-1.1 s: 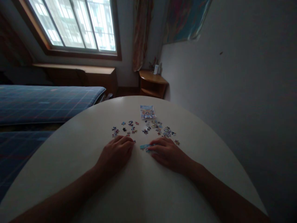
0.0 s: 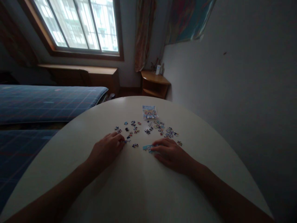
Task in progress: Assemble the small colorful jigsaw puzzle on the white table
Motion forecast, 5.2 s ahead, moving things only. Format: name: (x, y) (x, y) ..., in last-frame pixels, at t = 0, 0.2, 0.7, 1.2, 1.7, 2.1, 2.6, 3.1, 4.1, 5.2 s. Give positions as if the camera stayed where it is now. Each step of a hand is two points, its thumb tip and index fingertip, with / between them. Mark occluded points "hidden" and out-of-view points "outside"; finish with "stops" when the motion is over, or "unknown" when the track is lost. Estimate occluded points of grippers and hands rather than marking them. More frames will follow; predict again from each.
left hand: (122, 142)/(123, 142) (122, 141)/(123, 141) (132, 149)/(136, 147) (134, 151)/(137, 151) (134, 150)/(136, 151) (134, 150)/(137, 151) (134, 150)/(136, 151) (134, 150)/(138, 150) (131, 147)/(133, 146) (131, 147)/(134, 146)
right hand: (157, 155)/(151, 151) (157, 155)/(151, 151) (157, 156)/(151, 151) (173, 136)/(169, 132) (169, 138)/(165, 133) (167, 140)/(162, 133) (168, 139)/(168, 128) (170, 137)/(169, 130) (174, 135)/(170, 133) (168, 140)/(167, 137)

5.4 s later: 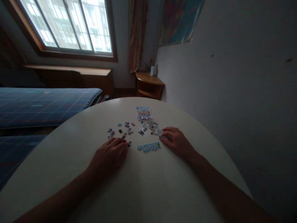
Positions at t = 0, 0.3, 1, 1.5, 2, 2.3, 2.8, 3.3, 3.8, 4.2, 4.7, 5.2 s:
dark blue puzzle edge piece: hidden hidden hidden hidden hidden hidden hidden hidden hidden (114, 142) (122, 141) (134, 153)
left hand: (125, 148)/(128, 146) (125, 149)/(129, 146) (115, 140)/(118, 141) (113, 135)/(115, 134) (117, 137)/(119, 131) (116, 138)/(120, 131) (111, 140)/(115, 130) (106, 139)/(111, 136) (110, 141)/(114, 140) (112, 141)/(114, 142) (120, 143)/(121, 144) (130, 153)/(132, 152)
right hand: (162, 138)/(161, 137) (171, 129)/(169, 131) (169, 132)/(169, 129) (161, 136)/(161, 131) (162, 136)/(160, 131) (161, 136)/(160, 131) (162, 136)/(160, 131) (162, 136)/(160, 131) (162, 136)/(160, 131) (162, 137)/(160, 131) (162, 134)/(162, 136) (145, 157)/(140, 149)

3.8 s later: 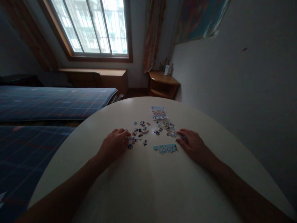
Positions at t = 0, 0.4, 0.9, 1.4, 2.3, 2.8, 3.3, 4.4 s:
assembled blue puzzle section: (166, 149) (166, 149) (166, 149) (166, 149) (163, 155) (165, 157) (164, 156) (164, 152)
dark blue puzzle edge piece: hidden (131, 139) (140, 139) (152, 152) (156, 156) (158, 158) (158, 158) (158, 155)
left hand: (128, 138)/(131, 138) (129, 139)/(131, 140) (138, 141)/(138, 142) (147, 152)/(148, 152) (150, 155)/(151, 156) (154, 156)/(155, 157) (154, 159)/(155, 160) (140, 144)/(144, 140)
right hand: (179, 139)/(177, 133) (179, 139)/(177, 133) (179, 136)/(179, 139) (161, 158)/(156, 149) (161, 162)/(156, 155) (161, 163)/(159, 158) (162, 162)/(159, 159) (164, 160)/(158, 159)

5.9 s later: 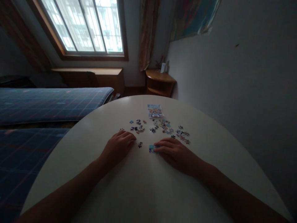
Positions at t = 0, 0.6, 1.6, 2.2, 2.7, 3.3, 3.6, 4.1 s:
assembled blue puzzle section: (157, 149) (157, 149) (157, 149) (157, 149) (157, 149) (157, 149) (164, 149) (161, 150)
left hand: (133, 140)/(135, 140) (132, 135)/(135, 130) (140, 142)/(142, 131) (135, 136)/(135, 129) (138, 139)/(141, 132) (144, 149)/(151, 144) (147, 160)/(156, 155) (147, 158)/(153, 155)
right hand: (161, 154)/(154, 152) (161, 153)/(154, 152) (161, 153)/(155, 151) (165, 151)/(157, 151) (168, 142)/(162, 138) (174, 133)/(170, 130) (169, 128)/(167, 126) (172, 127)/(167, 125)

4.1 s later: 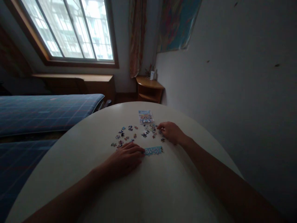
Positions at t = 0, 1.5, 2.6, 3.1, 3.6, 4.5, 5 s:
assembled blue puzzle section: (152, 151) (145, 144) (151, 149) stops
light blue puzzle piece: (158, 128) (159, 144) (151, 157) (150, 154) stops
left hand: (139, 161)/(145, 158) (136, 150)/(136, 151) (140, 158)/(146, 155) (140, 159)/(146, 156) (141, 160)/(148, 156) (141, 162)/(147, 156) (141, 163)/(148, 156)
right hand: (161, 130)/(157, 129) (162, 146)/(158, 147) (155, 160)/(153, 157) (153, 157)/(152, 155) (152, 156)/(152, 155) (172, 142)/(170, 141) (170, 142)/(168, 140)

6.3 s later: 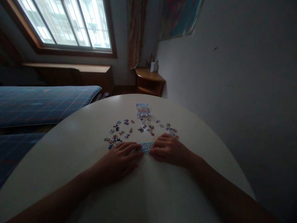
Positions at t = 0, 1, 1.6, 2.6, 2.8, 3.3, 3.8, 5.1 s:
blue and white puzzle piece: hidden (171, 132) (167, 139) (152, 149) (151, 150) (153, 148) (156, 144) (153, 151)
right hand: (152, 153)/(151, 154) (174, 134)/(173, 134) (168, 140)/(168, 139) (153, 149)/(154, 148) (152, 150)/(153, 149) (153, 149)/(156, 149) (156, 145)/(158, 145) (154, 153)/(154, 155)

